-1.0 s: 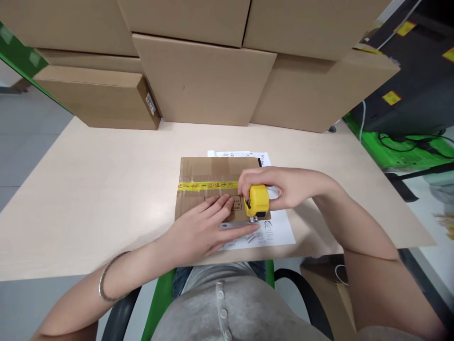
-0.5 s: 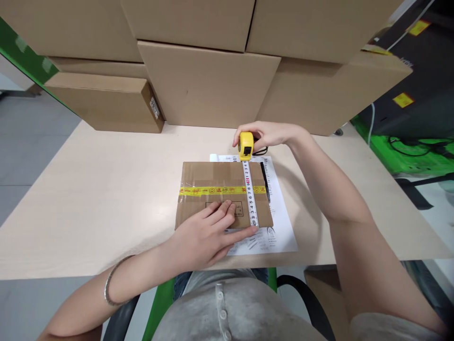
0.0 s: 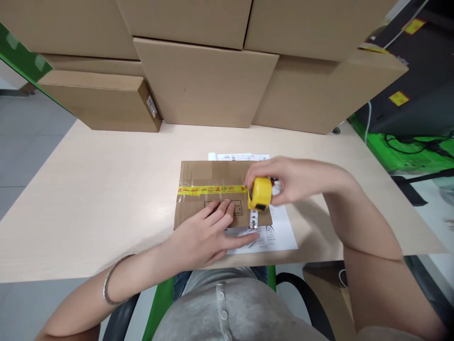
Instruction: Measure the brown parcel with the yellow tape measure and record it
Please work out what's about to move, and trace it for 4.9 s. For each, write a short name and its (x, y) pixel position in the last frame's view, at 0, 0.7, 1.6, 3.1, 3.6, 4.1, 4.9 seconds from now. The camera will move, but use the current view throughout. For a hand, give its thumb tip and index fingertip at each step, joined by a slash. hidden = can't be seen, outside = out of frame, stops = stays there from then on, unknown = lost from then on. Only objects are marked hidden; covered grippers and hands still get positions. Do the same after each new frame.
yellow tape measure: (260, 193) (291, 165) (239, 160) (248, 162) (201, 178) (218, 194) (218, 193)
brown parcel with yellow tape stripe: (223, 192) (219, 190) (229, 185) (230, 185) (223, 199) (218, 196) (217, 195)
left hand: (229, 244)/(258, 231) (179, 167)/(190, 158) (190, 215)/(181, 177) (191, 218)/(167, 165) (181, 176)/(182, 165) (184, 169)/(189, 164) (183, 166)/(190, 168)
right hand: (272, 196)/(252, 192) (281, 173)/(284, 170) (225, 181)/(229, 163) (245, 180)/(246, 160) (187, 202)/(181, 160) (229, 178)/(230, 168) (273, 193)/(282, 194)

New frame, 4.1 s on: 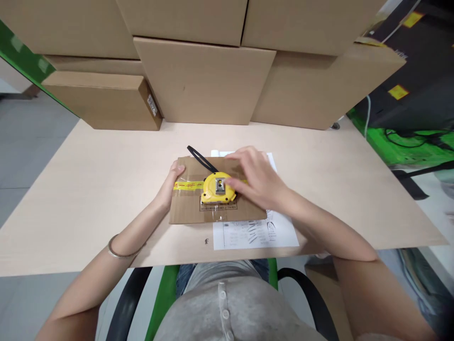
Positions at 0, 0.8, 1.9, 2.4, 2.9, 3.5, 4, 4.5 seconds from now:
yellow tape measure: (219, 189) (218, 187) (218, 187) (218, 187) (220, 186) (312, 102) (182, 176) (295, 169)
black pen: hidden (304, 189) (308, 188) (268, 172) (250, 173) stops
left hand: (184, 164)/(190, 160) (184, 161)/(191, 164) (183, 160)/(193, 161) (182, 161)/(190, 159) (167, 176)/(183, 163) (172, 173)/(190, 165) (162, 168)/(187, 162) (181, 179)/(191, 167)
right hand: (229, 171)/(230, 162) (272, 187)/(282, 188) (270, 190)/(283, 192) (264, 181)/(282, 192) (219, 205)/(215, 173) (276, 131)/(289, 105) (169, 189)/(175, 172) (276, 181)/(280, 168)

